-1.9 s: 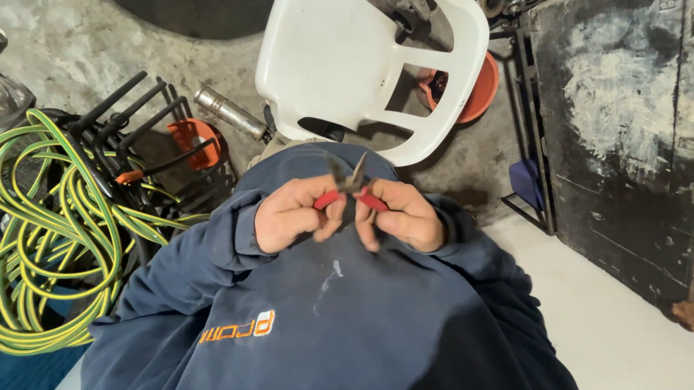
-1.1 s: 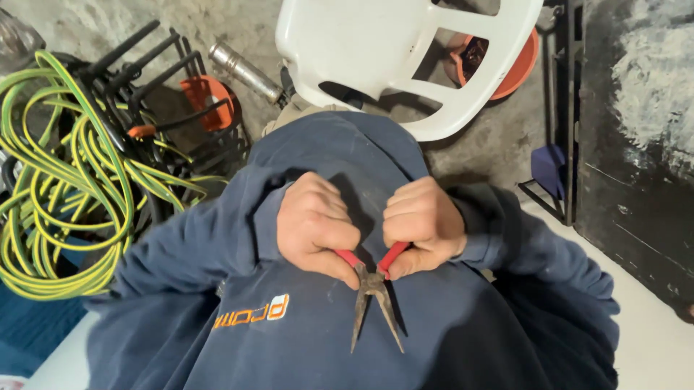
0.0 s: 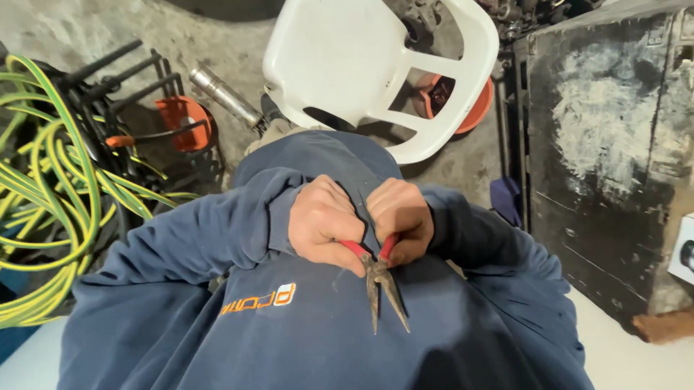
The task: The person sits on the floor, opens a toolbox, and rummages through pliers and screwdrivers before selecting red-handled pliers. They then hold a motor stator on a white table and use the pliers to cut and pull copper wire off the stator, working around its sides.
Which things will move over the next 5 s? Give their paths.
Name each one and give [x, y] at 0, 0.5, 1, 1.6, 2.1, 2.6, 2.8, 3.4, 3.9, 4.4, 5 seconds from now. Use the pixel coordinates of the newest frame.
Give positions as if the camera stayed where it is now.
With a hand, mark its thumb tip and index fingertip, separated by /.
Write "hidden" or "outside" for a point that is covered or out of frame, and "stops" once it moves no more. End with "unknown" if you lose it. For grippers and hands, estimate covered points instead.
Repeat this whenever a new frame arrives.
red-handled needle-nose pliers: [376, 270] [387, 289] [377, 297] [372, 280] [369, 266] [376, 272] [377, 279] [374, 275] [378, 240] [380, 214] [384, 198]
left hand: [359, 274]/[334, 243] [367, 299]/[333, 258] [358, 306]/[321, 256] [354, 284]/[326, 240] [357, 270]/[372, 236] [362, 244]/[358, 230] [365, 237]/[355, 227] [361, 251]/[379, 205] [356, 226]/[350, 175] [366, 239]/[363, 215] [373, 217]/[373, 205]
right hand: [389, 265]/[392, 243] [403, 280]/[392, 249] [396, 283]/[386, 252] [391, 273]/[382, 243] [370, 259]/[358, 218] [336, 264]/[338, 226] [351, 276]/[353, 226] [355, 271]/[350, 226] [356, 244]/[372, 207] [367, 196]/[392, 187] [364, 218]/[369, 210]

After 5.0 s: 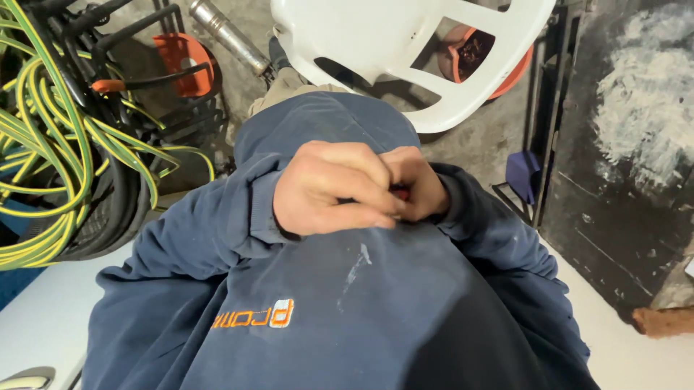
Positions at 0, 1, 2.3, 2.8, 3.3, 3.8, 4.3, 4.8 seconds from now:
red-handled needle-nose pliers: [399, 194] [401, 152] [415, 97] outside outside outside outside outside
left hand: [384, 222]/[386, 210] [401, 133]/[403, 118] [433, 51]/[452, 33] outside unknown
right hand: [373, 209]/[379, 200] [384, 183]/[374, 167] [392, 153]/[356, 105] outside outside outside outside outside

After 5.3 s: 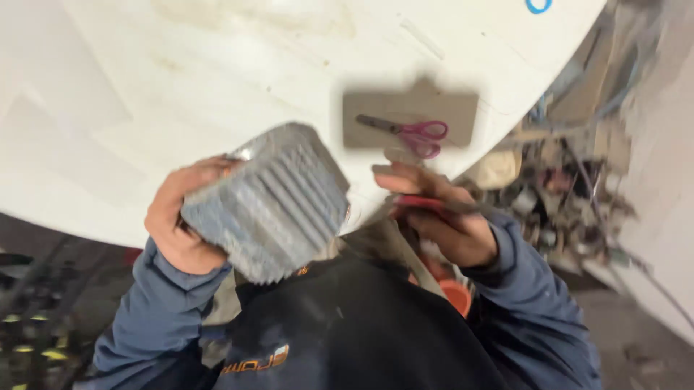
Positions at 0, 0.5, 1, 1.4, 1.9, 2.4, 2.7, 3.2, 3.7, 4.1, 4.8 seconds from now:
red-handled needle-nose pliers: [403, 204] [371, 292] [359, 258] [353, 213] [364, 220] [377, 233] [371, 229] [350, 209] [346, 205] stops
gray finned motor stator: [269, 204] [287, 143] [287, 143] [287, 143] [281, 154] [279, 155] [282, 157] [287, 153] stops
left hand: [213, 225]/[211, 169] [334, 311]/[335, 290] [348, 250]/[364, 242] [326, 205]/[353, 183] [327, 249]/[306, 213] [332, 229]/[305, 203] [344, 234]/[301, 196] [336, 232]/[305, 205] [326, 235]/[303, 206] stops
right hand: [415, 218]/[397, 175] [377, 316]/[354, 295] [376, 291]/[347, 266] [372, 250]/[353, 238] [388, 252]/[354, 233] [402, 256]/[367, 241] [398, 255]/[361, 236] [374, 235]/[353, 221] [366, 234]/[346, 216] [366, 237]/[347, 220] [364, 240]/[340, 218]

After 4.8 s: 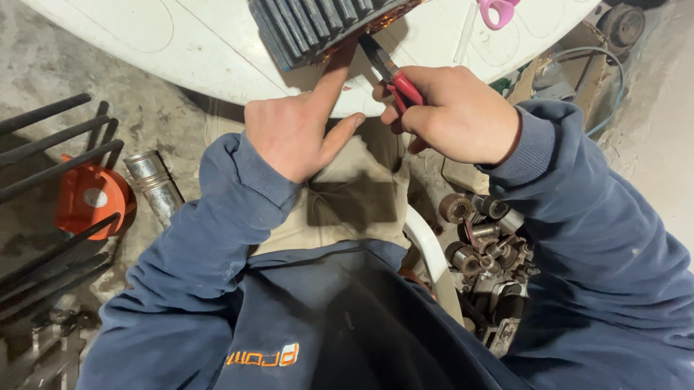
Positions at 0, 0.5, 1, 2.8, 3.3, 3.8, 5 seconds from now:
red-handled needle-nose pliers: [389, 73] [383, 75] [375, 71] [378, 72] [379, 86] [375, 112] [420, 18]
gray finned motor stator: [329, 19] [318, 25] [296, 18] hidden hidden hidden outside
right hand: [409, 115]/[379, 95] [407, 111]/[383, 94] [397, 111]/[383, 94] [373, 99]/[384, 106] [379, 113]/[387, 120] [404, 148]/[376, 125] [429, 15]/outside

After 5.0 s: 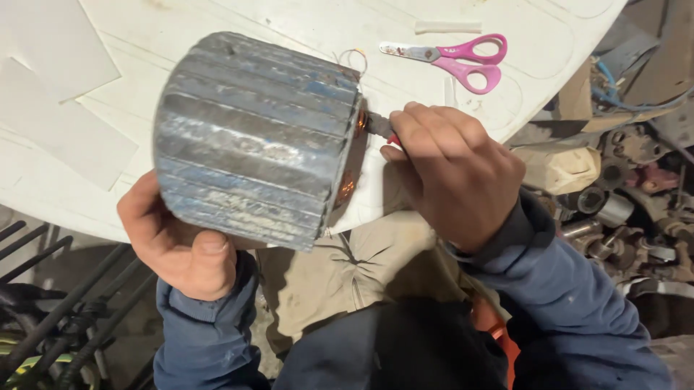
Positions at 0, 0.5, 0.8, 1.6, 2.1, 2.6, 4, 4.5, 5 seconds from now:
red-handled needle-nose pliers: [385, 128] [396, 122] [396, 122] [396, 122] [396, 124] [398, 122] [418, 162] [403, 166] [401, 158]
gray finned motor stator: [258, 141] [265, 148] [265, 151] [254, 151] [257, 151] [265, 158] [267, 138] stops
left hand: [222, 235]/[169, 176] [218, 241]/[169, 194] [220, 241]/[170, 195] [213, 234]/[158, 197] [217, 235]/[160, 195] [220, 242]/[173, 200] [223, 235]/[176, 182] stops
right hand: [387, 138]/[394, 115] [365, 166]/[364, 159] [367, 162]/[374, 160] [373, 162]/[377, 154] [426, 154]/[462, 112] [405, 155]/[426, 115] [437, 201]/[417, 186] [435, 194]/[419, 173] [431, 194]/[433, 177]

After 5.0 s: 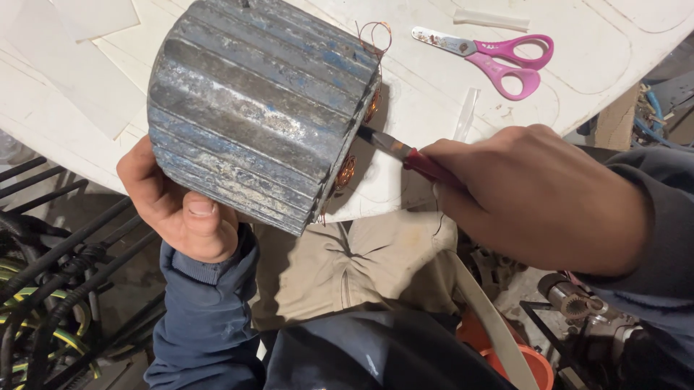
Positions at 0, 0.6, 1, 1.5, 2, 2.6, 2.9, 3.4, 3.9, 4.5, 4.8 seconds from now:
red-handled needle-nose pliers: [406, 155] [419, 203] [436, 198] [407, 162] [393, 156] [390, 156] [390, 153] [394, 155] [386, 156] stops
left hand: [200, 203]/[163, 141] [382, 249]/[374, 184] [419, 196]/[438, 179] [365, 163]/[397, 135] [350, 154]/[385, 128] [352, 152]/[389, 129] [350, 152]/[383, 126] [353, 156]/[385, 128] [352, 148]/[386, 116] [350, 147]/[384, 117] [354, 147]/[382, 128]
right hand: [429, 198]/[435, 181] [447, 239]/[424, 222] [461, 238]/[437, 224] [443, 204]/[382, 145] [429, 197]/[384, 154] [423, 195]/[359, 132] [421, 192]/[363, 135] [418, 190]/[362, 135] [424, 187]/[354, 136] [416, 189]/[357, 137] [415, 190]/[388, 161]

